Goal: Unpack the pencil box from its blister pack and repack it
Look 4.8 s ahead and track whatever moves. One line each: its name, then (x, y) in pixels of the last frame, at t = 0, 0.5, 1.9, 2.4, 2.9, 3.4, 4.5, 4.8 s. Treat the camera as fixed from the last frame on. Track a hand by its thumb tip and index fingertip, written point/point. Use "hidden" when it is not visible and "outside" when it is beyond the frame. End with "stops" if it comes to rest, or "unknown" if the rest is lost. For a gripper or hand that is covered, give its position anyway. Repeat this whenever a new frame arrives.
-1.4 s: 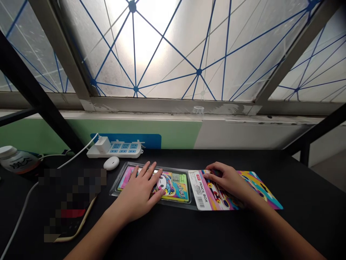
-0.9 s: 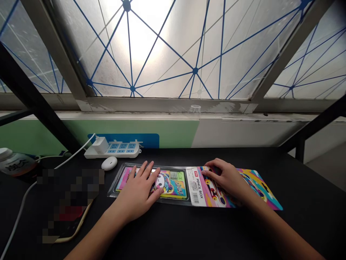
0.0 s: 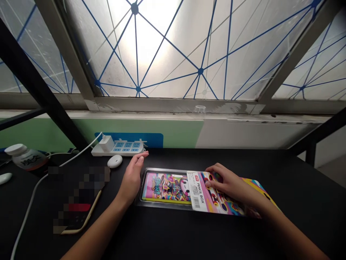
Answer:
colorful cartoon pencil box: (176, 188) hidden hidden (176, 178) (174, 181) (172, 185) (177, 192) (178, 192)
printed cardboard backing card: (230, 195) (190, 190) (182, 186) (180, 188) (179, 188) (174, 194) (176, 210) (175, 209)
clear plastic blister tray: (176, 190) (141, 188) hidden (177, 178) (176, 181) (173, 186) (177, 194) (178, 193)
left hand: (142, 157)/(148, 155) (133, 157)/(146, 155) (146, 162)/(146, 160) (125, 156)/(137, 172) (142, 160)/(150, 170) (152, 176)/(158, 172) (155, 207)/(163, 177) (155, 205)/(165, 176)
right hand: (205, 181)/(205, 175) (162, 180)/(166, 173) (203, 179)/(205, 172) (209, 187)/(224, 184) (248, 179)/(203, 169) (213, 185)/(196, 173) (207, 215)/(192, 180) (202, 212)/(191, 180)

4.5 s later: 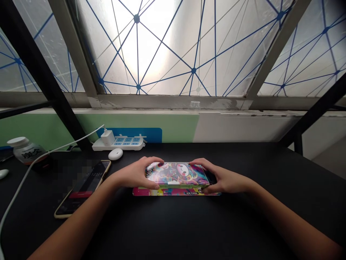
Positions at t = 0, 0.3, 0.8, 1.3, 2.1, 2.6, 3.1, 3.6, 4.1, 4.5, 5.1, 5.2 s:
colorful cartoon pencil box: (177, 176) (178, 175) (179, 171) (180, 170) (169, 172) (163, 174) (161, 169) (162, 163) (164, 162) stops
printed cardboard backing card: (176, 191) (176, 191) (181, 154) (184, 163) (178, 171) (210, 171) (223, 173) (217, 212) (179, 194) (181, 195) (182, 201) (182, 201)
clear plastic blister tray: (177, 177) (178, 176) (179, 170) (181, 172) (167, 172) (158, 172) (159, 170) (163, 164) (163, 163) (166, 162) stops
left hand: (156, 188)/(163, 163) (157, 187)/(165, 162) (159, 179)/(175, 158) (167, 176)/(169, 163) (175, 191)/(167, 159) (175, 186)/(170, 155) (168, 175)/(164, 159) (163, 164)/(163, 155) (165, 164)/(165, 155) stops
right hand: (206, 194)/(191, 165) (202, 192)/(190, 165) (191, 185)/(194, 156) (193, 179)/(189, 163) (177, 199)/(169, 172) (201, 187)/(197, 170) (201, 181)/(187, 170) (191, 240)/(168, 223) (147, 219)/(137, 202) (146, 217)/(137, 203) (178, 165)/(179, 155) (178, 165)/(179, 155)

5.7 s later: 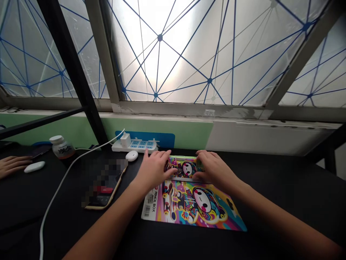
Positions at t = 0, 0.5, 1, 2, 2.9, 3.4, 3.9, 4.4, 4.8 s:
colorful cartoon pencil box: (180, 168) (192, 205) (195, 208) (202, 220) (191, 199) (191, 202) (193, 201) (191, 201) (191, 204)
left hand: (176, 167)/(172, 151) (163, 208)/(170, 196) (163, 223)/(153, 183) (163, 225)/(156, 187) (161, 216)/(158, 187) (157, 212)/(156, 181) (158, 211)/(155, 182) (158, 216)/(159, 195) (148, 202)/(151, 188)
right hand: (194, 172)/(196, 163) (230, 216)/(218, 209) (224, 229)/(215, 205) (228, 190)/(218, 180) (203, 194)/(199, 187) (191, 188)/(190, 188) (194, 185)/(194, 183) outside/(224, 205) (240, 229)/(228, 204)

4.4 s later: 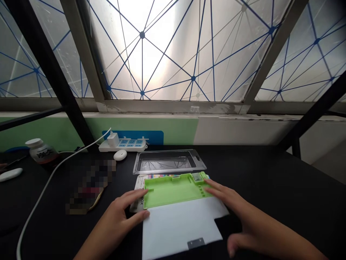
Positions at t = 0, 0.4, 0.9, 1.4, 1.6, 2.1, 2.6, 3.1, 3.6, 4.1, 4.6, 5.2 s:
colorful cartoon pencil box: (176, 192) (176, 195) (177, 193) (170, 152) (168, 160) (168, 160) (159, 160) (157, 164) (154, 172) (154, 174) (155, 174) (171, 175)
printed cardboard backing card: (162, 178) (162, 178) (162, 178) (162, 178) (162, 178) (178, 192) (174, 193) (192, 206) (211, 180) (221, 179) (225, 177) (220, 180)
clear plastic blister tray: (169, 161) (169, 161) (169, 161) (169, 161) (169, 161) (172, 161) (162, 159) (159, 164) (156, 170) (157, 171) (158, 173) (173, 172)
left hand: (146, 209)/(147, 190) (134, 197)/(139, 183) (140, 202)/(137, 180) (154, 161)/(147, 143) (152, 166)/(148, 156) (169, 159)/(163, 150) (166, 158)/(162, 149) (164, 163)/(164, 154) (164, 173)/(165, 162) (164, 174)/(165, 162) (164, 174)/(164, 162) (155, 154)/(159, 154)
right hand: (227, 250)/(206, 191) (220, 211)/(210, 191) (213, 211)/(209, 183) (196, 161)/(195, 146) (189, 166)/(188, 152) (183, 188)/(179, 181) (180, 191)/(179, 176) (191, 180)/(199, 180) (198, 163)/(199, 165) (203, 165)/(205, 169) (204, 163)/(205, 164) (199, 166)/(201, 167)

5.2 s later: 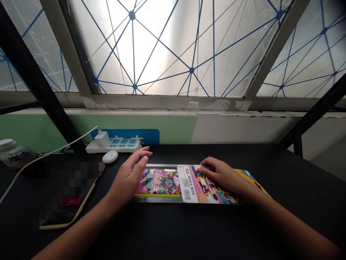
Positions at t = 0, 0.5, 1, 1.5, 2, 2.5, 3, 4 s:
colorful cartoon pencil box: (167, 182) (153, 184) hidden hidden hidden (166, 176) (176, 181) (174, 188)
printed cardboard backing card: (223, 185) (205, 185) (182, 184) (181, 183) (178, 175) (169, 190) (176, 199) (175, 175)
clear plastic blister tray: (168, 184) (147, 188) hidden hidden hidden (167, 177) (176, 183) (174, 190)
left hand: (147, 157)/(152, 156) (124, 153)/(146, 151) (140, 164)/(144, 154) (142, 165)/(137, 155) (137, 154)/(142, 154) (127, 150)/(137, 161) (162, 190)/(161, 169) (150, 185)/(160, 177)
right hand: (199, 169)/(201, 170) (177, 182)/(176, 164) (178, 178)/(179, 166) (194, 170)/(195, 169) (198, 166)/(204, 163) (203, 189)/(199, 186) (194, 200)/(186, 175) (193, 186)/(187, 178)

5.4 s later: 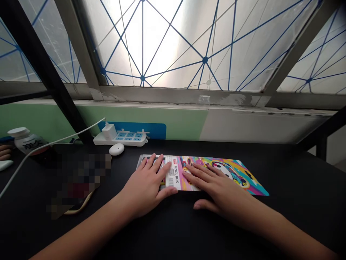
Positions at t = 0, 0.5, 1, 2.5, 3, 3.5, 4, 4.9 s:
colorful cartoon pencil box: hidden (166, 173) (161, 169) (169, 161) (172, 160) (172, 161) (173, 160) (172, 158)
printed cardboard backing card: (213, 174) (219, 176) (228, 175) (185, 201) (183, 198) (185, 201) stops
clear plastic blister tray: (154, 168) (165, 172) (163, 169) (172, 162) (175, 161) (175, 161) (176, 162) (173, 166)
left hand: (177, 189)/(171, 163) (179, 181)/(171, 162) (165, 170)/(160, 161) (182, 162)/(178, 158) (154, 171)/(157, 154) (155, 173)/(158, 156) (156, 187)/(159, 155) (160, 195)/(162, 153)
right hand: (195, 205)/(184, 173) (189, 198)/(179, 171) (203, 184)/(190, 167) (147, 233)/(140, 200) (151, 226)/(142, 200) (188, 159)/(189, 155) (189, 166)/(190, 154) (189, 168)/(194, 152)

